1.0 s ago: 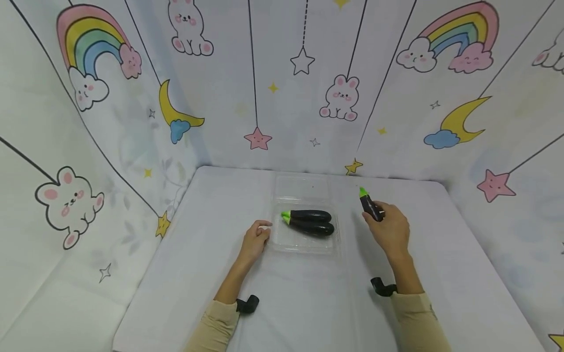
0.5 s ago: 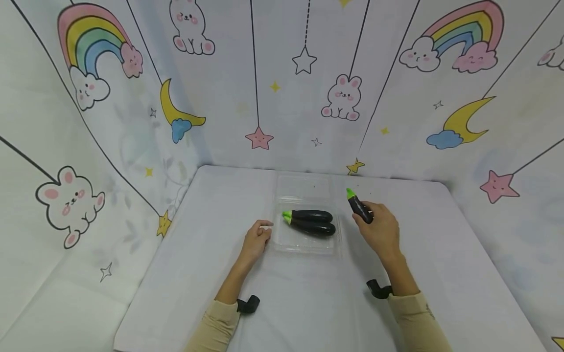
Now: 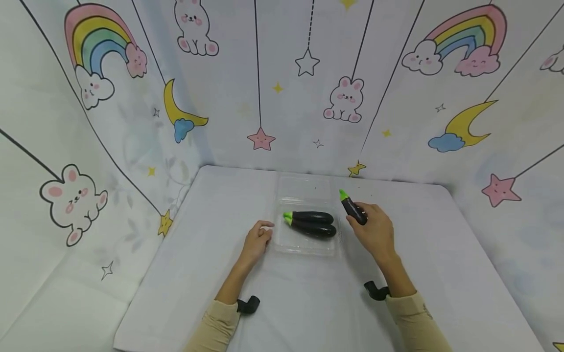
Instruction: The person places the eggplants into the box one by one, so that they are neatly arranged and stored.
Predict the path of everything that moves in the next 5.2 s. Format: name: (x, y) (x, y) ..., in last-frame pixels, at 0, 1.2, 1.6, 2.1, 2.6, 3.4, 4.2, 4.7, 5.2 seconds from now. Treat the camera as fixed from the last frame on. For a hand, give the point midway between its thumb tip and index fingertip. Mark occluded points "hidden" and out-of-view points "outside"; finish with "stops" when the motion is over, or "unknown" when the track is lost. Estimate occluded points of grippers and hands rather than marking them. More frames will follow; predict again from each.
dark purple eggplant with green stem: (353, 208) (326, 216) (316, 221) (306, 230) (307, 236) (306, 237) (312, 241) stops
left hand: (274, 228) (274, 228) (274, 228) (274, 228) (274, 228) (274, 228) (271, 213) (274, 198) (277, 198)
right hand: (355, 211) (328, 219) (319, 222) (309, 234) (309, 239) (309, 240) (334, 206) (343, 201) (340, 202)

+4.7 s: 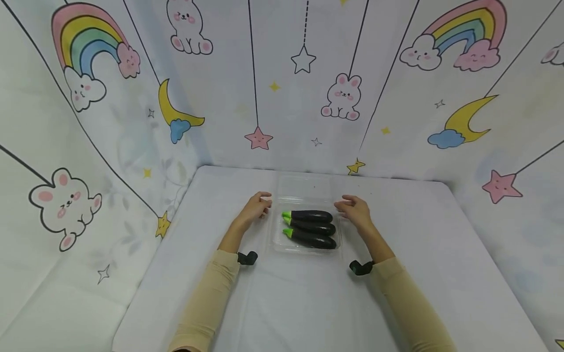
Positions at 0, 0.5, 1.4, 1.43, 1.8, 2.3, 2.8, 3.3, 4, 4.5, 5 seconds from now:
clear plastic box with hinged lid: (305, 215) (305, 215) (305, 215) (305, 215) (305, 221) (305, 224) stops
left hand: (272, 198) (275, 198) (275, 198) (275, 198) (274, 200) (275, 202) (274, 206) (272, 208) (270, 241) (272, 247) (272, 247)
right hand: (342, 200) (339, 201) (339, 203) (339, 204) (340, 206) (342, 207) (347, 214) (348, 229) (346, 246) (346, 252) (347, 252)

